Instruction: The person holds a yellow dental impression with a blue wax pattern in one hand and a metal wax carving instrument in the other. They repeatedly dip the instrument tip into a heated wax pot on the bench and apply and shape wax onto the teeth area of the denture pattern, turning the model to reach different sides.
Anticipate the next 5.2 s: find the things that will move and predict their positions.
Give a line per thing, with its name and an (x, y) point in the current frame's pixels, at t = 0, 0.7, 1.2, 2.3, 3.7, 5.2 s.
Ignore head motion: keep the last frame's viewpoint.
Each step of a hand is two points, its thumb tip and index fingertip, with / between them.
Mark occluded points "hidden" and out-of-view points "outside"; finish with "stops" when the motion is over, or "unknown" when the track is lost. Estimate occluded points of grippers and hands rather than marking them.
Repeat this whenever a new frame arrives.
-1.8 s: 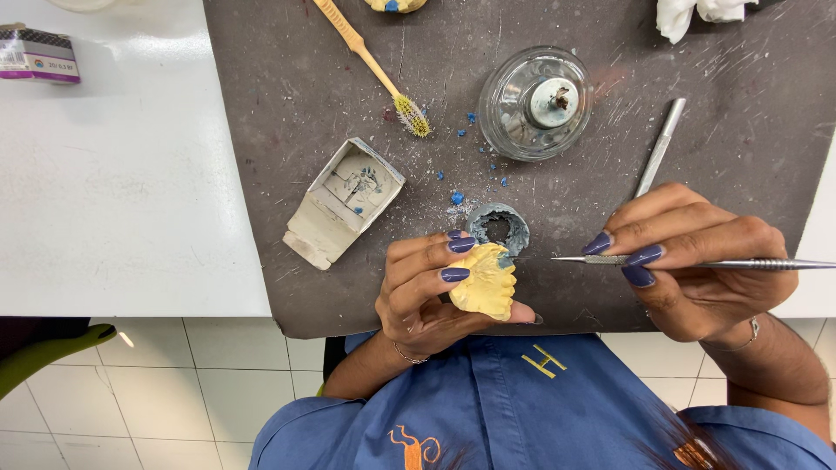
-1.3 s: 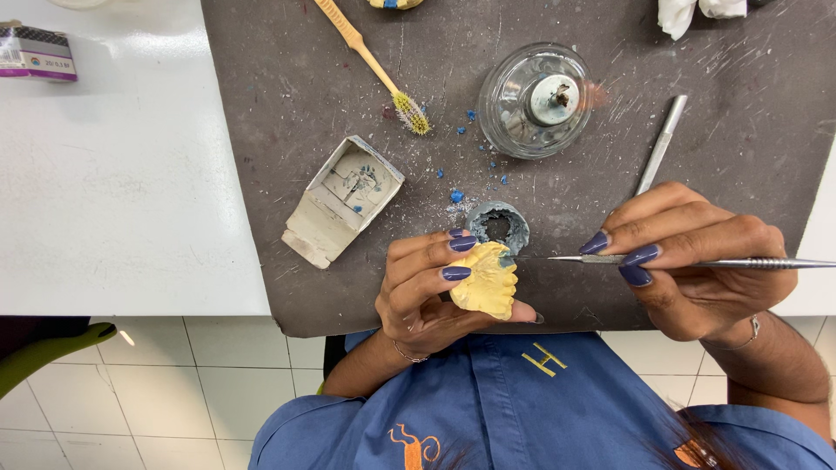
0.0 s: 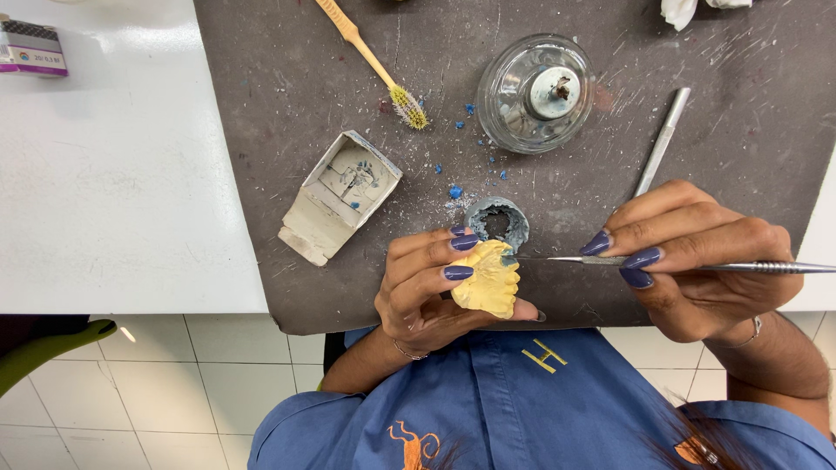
metal wax carving spatula: (679, 264) (680, 272) (680, 269) (695, 168) (681, 269) (681, 271)
right hand: (639, 265)/(666, 243) (633, 278)/(662, 256) (634, 278)/(664, 256) (680, 172)/(689, 164) (703, 280)/(663, 265) (670, 282)/(655, 257)

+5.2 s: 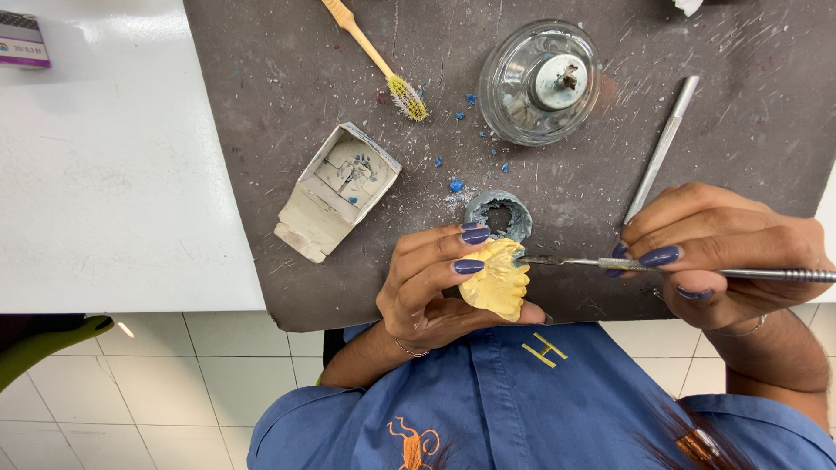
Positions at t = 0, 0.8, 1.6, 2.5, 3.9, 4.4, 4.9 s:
yellow dental cast with blue wax: (496, 278) (496, 279) (495, 280) (487, 261) (469, 244) (472, 242) (487, 253)
metal wax carving spatula: (686, 269) (692, 287) (690, 286) (746, 164) (710, 170) stops
left hand: (535, 322)/(463, 272) (540, 324)/(463, 266) (541, 327)/(465, 267) (528, 301)/(458, 254) (413, 222)/(509, 198) (416, 228)/(506, 191) (438, 277)/(507, 195)
right hand: (676, 280)/(660, 256) (673, 301)/(657, 274) (669, 300)/(655, 275) (763, 193)/(763, 171) (710, 182)/(721, 163) (698, 176)/(707, 153) (701, 178)/(712, 155)

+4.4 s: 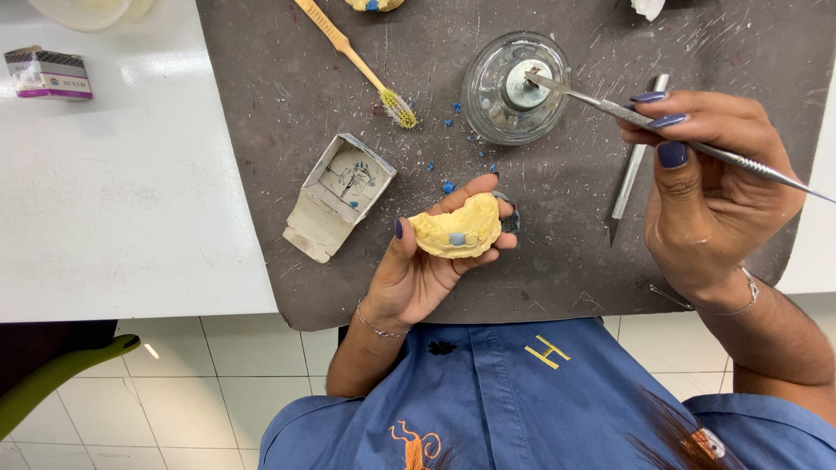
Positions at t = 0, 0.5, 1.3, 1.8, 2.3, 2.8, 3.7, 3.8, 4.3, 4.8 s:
yellow dental cast with blue wax: (456, 230) (467, 238) (447, 211) (440, 224) (444, 234) (435, 236) (405, 272) (413, 276) (361, 248) (316, 301)
metal wax carving spatula: (679, 136) (682, 135) (679, 136) (680, 141) (678, 144) (709, 149) (601, 262) (598, 267) (519, 246) (488, 268)
left hand: (396, 216)/(489, 182) (414, 258)/(487, 183) (441, 256)/(437, 163) (421, 248)/(406, 193) (424, 230)/(441, 200) (396, 219)/(436, 166) (365, 280)/(394, 247) (374, 294)/(395, 245) (334, 256)/(352, 224) (292, 318)/(299, 277)
right hand: (666, 144)/(673, 122) (668, 146)/(677, 123) (673, 145)/(682, 125) (676, 150)/(683, 130) (671, 151)/(677, 135) (704, 159)/(709, 134) (586, 259)/(591, 255) (583, 265)/(588, 261) (504, 242)/(507, 238) (497, 264)/(498, 273)

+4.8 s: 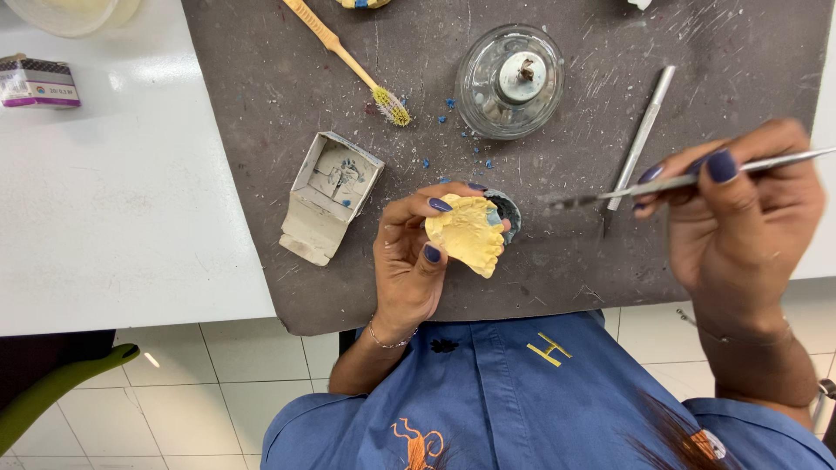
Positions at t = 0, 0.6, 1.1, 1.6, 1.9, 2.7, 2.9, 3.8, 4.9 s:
yellow dental cast with blue wax: (466, 232) (445, 199) (449, 206) (455, 199) (465, 195) (473, 200) stops
metal wax carving spatula: (692, 179) (647, 20) (632, 5) (604, 95) (589, 118) (602, 131) (600, 132) (601, 134) (610, 135)
left hand: (439, 254)/(438, 206) (479, 245)/(422, 154) (474, 268)/(416, 176) (475, 255)/(431, 162) (485, 247)/(443, 161) (496, 251)/(454, 169) (497, 251)/(455, 171) (498, 247)/(459, 170) (498, 243)/(457, 168)
right hand: (717, 168)/(706, 184) (667, 27)/(667, 20) (669, 17)/(649, 23) (638, 77)/(620, 82) (594, 119)/(591, 97) (602, 129)/(596, 117) (600, 132)/(593, 115) (598, 132)/(596, 118) (613, 131)/(612, 120)

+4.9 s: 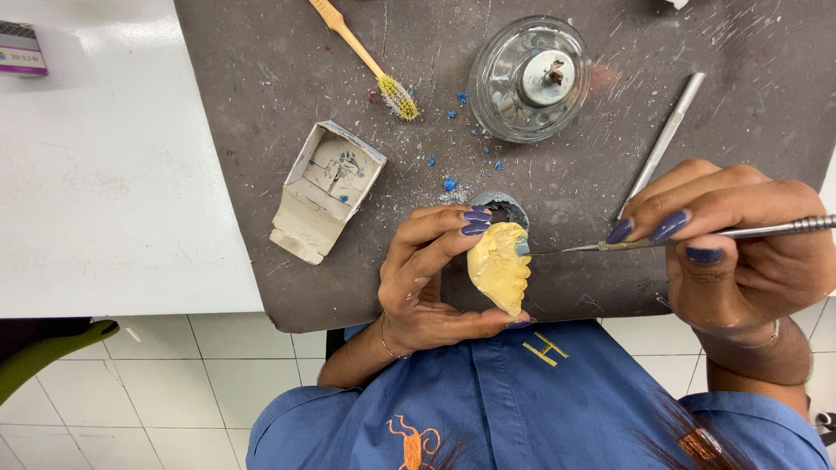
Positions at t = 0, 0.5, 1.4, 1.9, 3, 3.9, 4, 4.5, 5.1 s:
yellow dental cast with blue wax: (499, 266) (506, 272) (510, 286) (512, 291) (522, 280) (528, 237) (527, 237) (524, 270) (506, 269)
metal wax carving spatula: (692, 238) (795, 177) (748, 104) (745, 98) (690, 214) (688, 218) (685, 219) (816, 68) (762, 50)
left hand: (521, 323)/(479, 239) (528, 324)/(477, 251) (544, 341)/(477, 284) (546, 346)/(479, 286) (560, 338)/(486, 263) (555, 286)/(500, 193) (553, 290)/(497, 193) (548, 321)/(492, 229) (530, 323)/(473, 239)
right hand: (701, 237)/(693, 213) (799, 191)/(774, 175) (780, 114)/(761, 101) (774, 117)/(746, 103) (666, 209)/(679, 211) (665, 211)/(673, 217) (679, 209)/(679, 218) outside/(816, 106) (778, 56)/(769, 64)

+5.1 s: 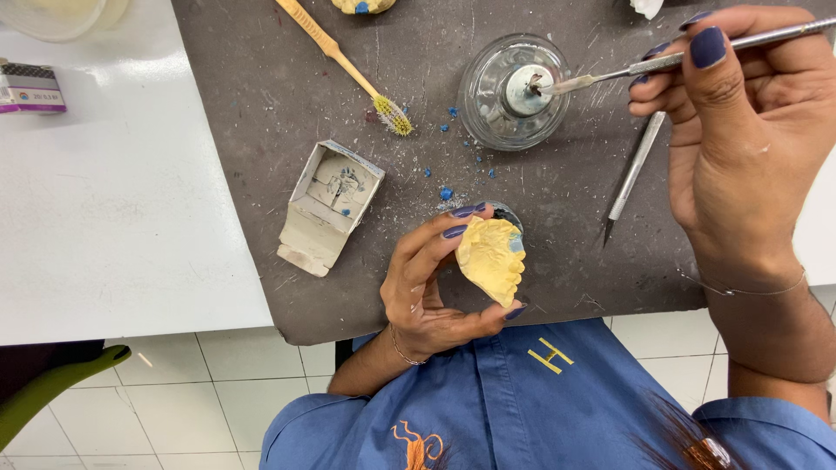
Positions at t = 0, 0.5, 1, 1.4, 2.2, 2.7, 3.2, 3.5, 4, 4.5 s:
yellow dental cast with blue wax: (491, 258) (488, 249) (495, 241) (495, 241) (495, 246) (498, 245) (500, 248) (500, 250) stops
metal wax carving spatula: (692, 56) (672, 176) (674, 187) (671, 192) (667, 192) (670, 194) (681, 202) (683, 204) (674, 208) (677, 209)
left hand: (518, 308)/(459, 232) (516, 295)/(456, 228) (523, 293)/(467, 223) (524, 292)/(465, 224) (521, 295)/(463, 231) (524, 290)/(466, 231) (527, 294)/(467, 233) stops
right hand: (705, 60)/(700, 67) (666, 182)/(675, 142) (644, 196)/(667, 141) (644, 193)/(670, 144) (641, 196)/(669, 158) (634, 200)/(658, 163) (647, 204)/(673, 174) (661, 207)/(686, 181) (646, 208)/(677, 182) (645, 210)/(678, 185)

